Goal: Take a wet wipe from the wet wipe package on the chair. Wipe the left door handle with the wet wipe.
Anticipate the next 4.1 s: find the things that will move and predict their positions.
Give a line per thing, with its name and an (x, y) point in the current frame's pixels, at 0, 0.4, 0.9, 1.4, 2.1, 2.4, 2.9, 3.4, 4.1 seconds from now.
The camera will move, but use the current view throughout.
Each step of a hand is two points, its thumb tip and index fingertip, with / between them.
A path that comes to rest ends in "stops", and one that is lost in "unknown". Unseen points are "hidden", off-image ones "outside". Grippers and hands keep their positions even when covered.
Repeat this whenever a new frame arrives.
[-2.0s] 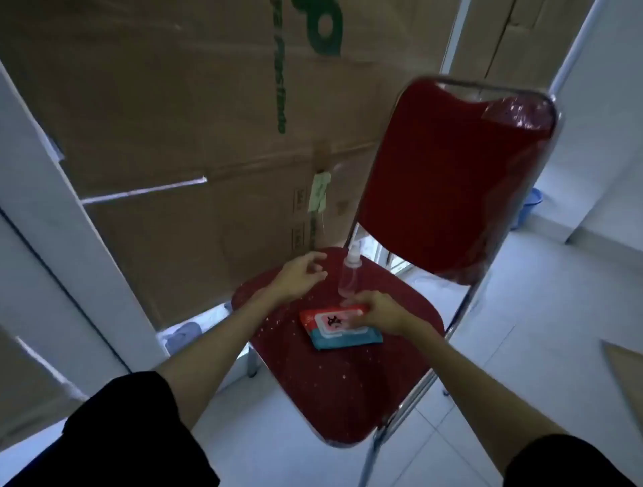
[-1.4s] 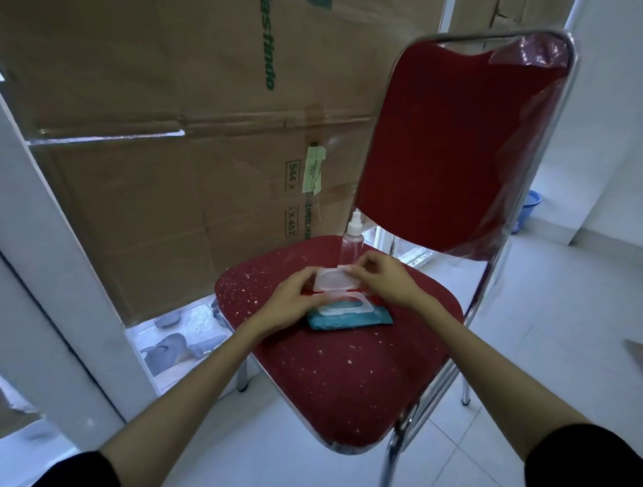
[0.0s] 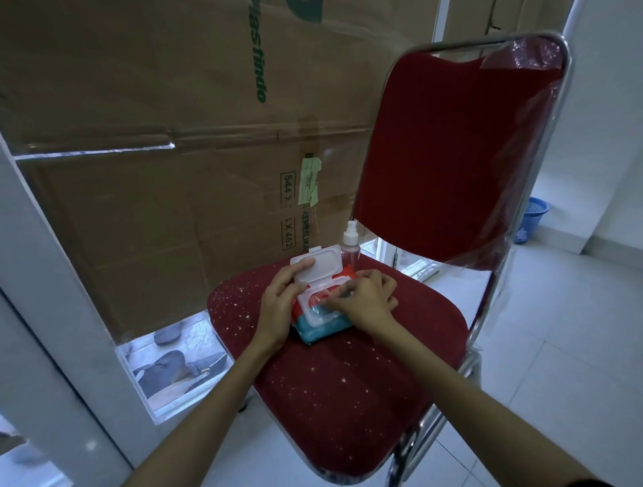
red and teal wet wipe package: (321, 306) (337, 315) (329, 313) (331, 314) (341, 315) (345, 315) (321, 260) stops
white wet wipe: hidden hidden hidden (333, 301) (372, 281) (378, 271) (333, 143) outside hidden
left hand: (304, 287)/(314, 264) (341, 312)/(330, 268) (313, 307)/(325, 264) (312, 307)/(327, 267) (333, 312)/(326, 272) (335, 295)/(339, 302) (291, 130)/(313, 152) outside unknown
right hand: (315, 299)/(330, 304) (330, 291)/(323, 313) (324, 307)/(332, 305) (333, 289)/(333, 304) (369, 268)/(374, 275) (371, 263)/(381, 264) (335, 139)/(333, 148) outside unknown

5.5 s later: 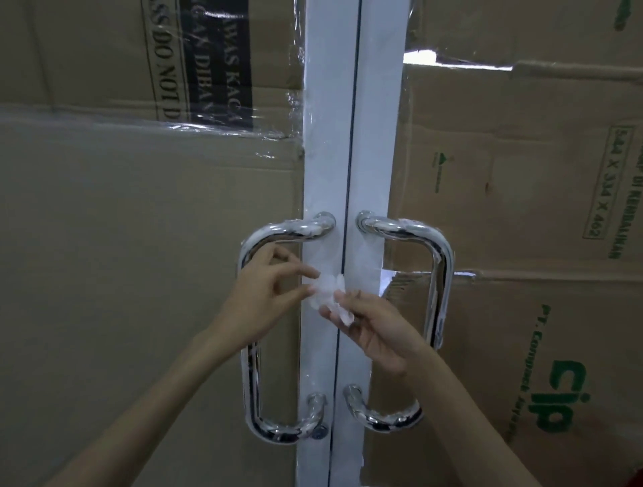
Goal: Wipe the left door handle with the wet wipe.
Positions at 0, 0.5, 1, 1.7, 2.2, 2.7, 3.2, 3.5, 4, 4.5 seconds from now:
white wet wipe: (330, 295) (312, 209) (307, 216) (336, 224) (310, 210) (296, 212) (289, 214) (307, 216) (329, 234) (298, 248)
left hand: (317, 289)/(322, 276) (285, 192)/(298, 193) (293, 184)/(313, 204) (270, 177)/(296, 197) (250, 177)/(278, 197) (239, 171)/(271, 192) (239, 175)/(272, 196) (251, 180)/(284, 201) (260, 186)/(290, 211) (258, 185)/(288, 212)
right hand: (337, 293)/(326, 295) (333, 200)/(318, 210) (330, 216)/(313, 203) (333, 245)/(331, 223) (335, 206)/(313, 206) (333, 199)/(298, 219) (314, 209)/(292, 216) (333, 223)/(315, 208) (338, 228)/(302, 212) (353, 239)/(294, 225)

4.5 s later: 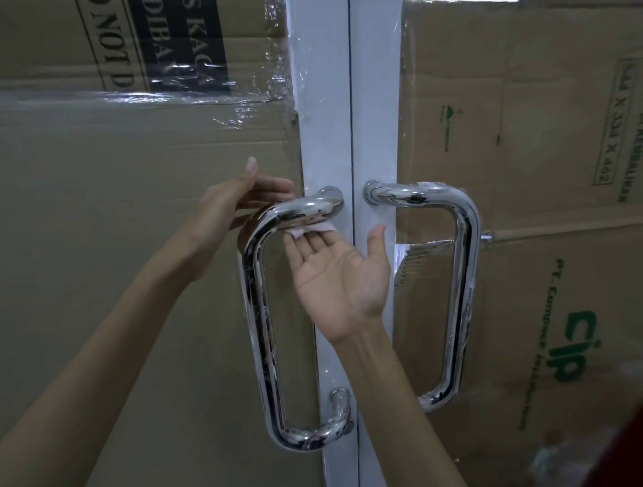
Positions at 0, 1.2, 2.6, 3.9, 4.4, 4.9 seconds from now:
white wet wipe: (309, 229) (323, 176) (290, 190) (289, 197) (293, 199) (308, 201)
left hand: (253, 157)/(292, 188) (257, 167)/(284, 182) (239, 170)/(265, 172) (229, 170)/(256, 168) (214, 169)/(248, 167) (216, 171)/(250, 167)
right hand: (376, 209)/(300, 203) (350, 189)/(323, 178) (321, 186)/(295, 194) (321, 191)/(292, 194) (326, 198)/(296, 189) (326, 219)/(317, 182)

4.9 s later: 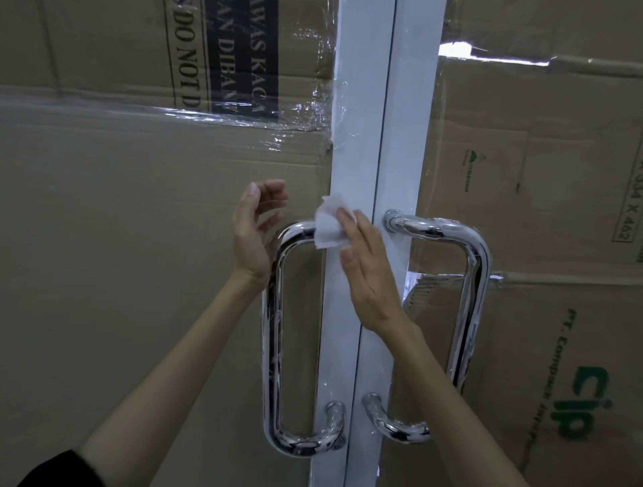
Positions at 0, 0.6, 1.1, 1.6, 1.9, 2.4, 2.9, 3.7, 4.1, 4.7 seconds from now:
white wet wipe: (332, 222) (330, 227) (323, 245) (262, 219) (287, 197) (316, 243) (303, 241) (283, 290) (293, 259) (273, 275)
left hand: (257, 187)/(286, 186) (264, 188)/(286, 186) (332, 235)/(329, 236) (271, 203)/(271, 198) (303, 188)/(297, 184) (339, 211)/(343, 212) (317, 230)/(305, 222) (261, 263)/(285, 274) (289, 225)/(310, 230) (268, 257)/(264, 237)
right hand: (346, 241)/(342, 206) (319, 254)/(341, 217) (381, 257)/(318, 235) (428, 214)/(358, 228) (418, 203)/(355, 215) (372, 217)/(338, 210) (344, 224)/(336, 215) stops

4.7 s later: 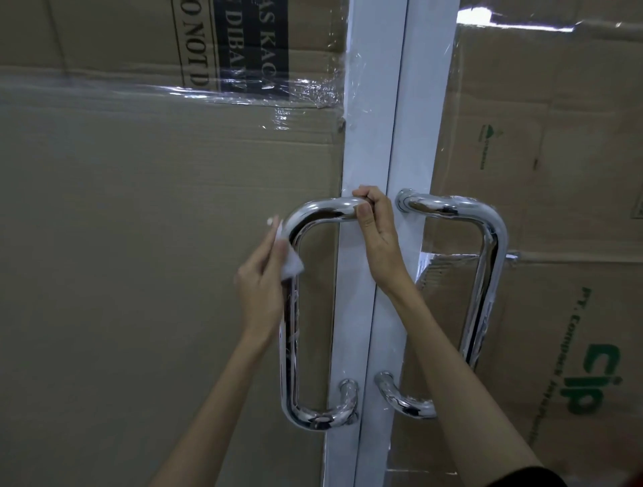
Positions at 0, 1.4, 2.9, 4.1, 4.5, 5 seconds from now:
white wet wipe: (288, 256) (278, 254) (301, 282) (298, 331) (298, 333) (273, 347)
left hand: (284, 238)/(279, 218) (278, 241)/(276, 221) (307, 267)/(320, 254) (291, 231)/(294, 212) stops
right hand: (359, 204)/(351, 195) (359, 205)/(354, 194) (310, 273)/(303, 255) (320, 311)/(291, 303) (309, 327)/(292, 310) (328, 308)/(278, 328)

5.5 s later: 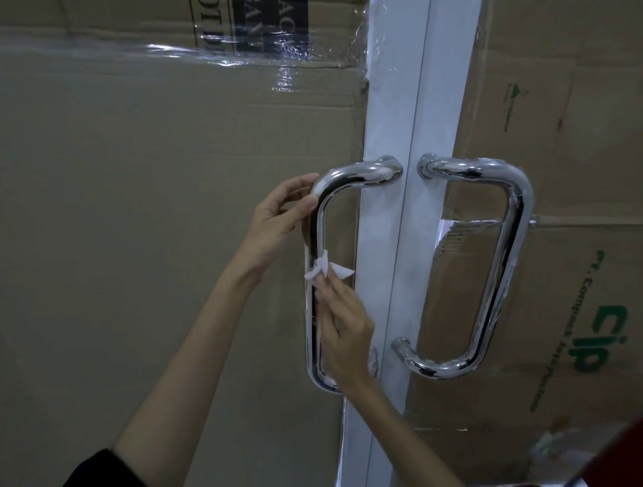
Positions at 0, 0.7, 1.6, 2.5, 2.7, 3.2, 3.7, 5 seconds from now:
white wet wipe: (327, 268) (327, 219) (329, 254) (297, 269) (269, 260) (284, 264) (308, 256) (325, 228)
left hand: (314, 199)/(317, 180) (304, 243)/(303, 229) (307, 266)/(305, 255) (290, 275)/(304, 280) (256, 261)/(265, 264) (284, 254)/(281, 259) (315, 266)/(304, 277) (299, 211)/(336, 217)
right hand: (321, 294)/(320, 269) (326, 234)/(321, 219) (367, 233)/(318, 238) (302, 284)/(304, 265) (312, 270)/(306, 257) (347, 244)/(334, 243) (345, 236)/(331, 236) (366, 252)/(348, 255)

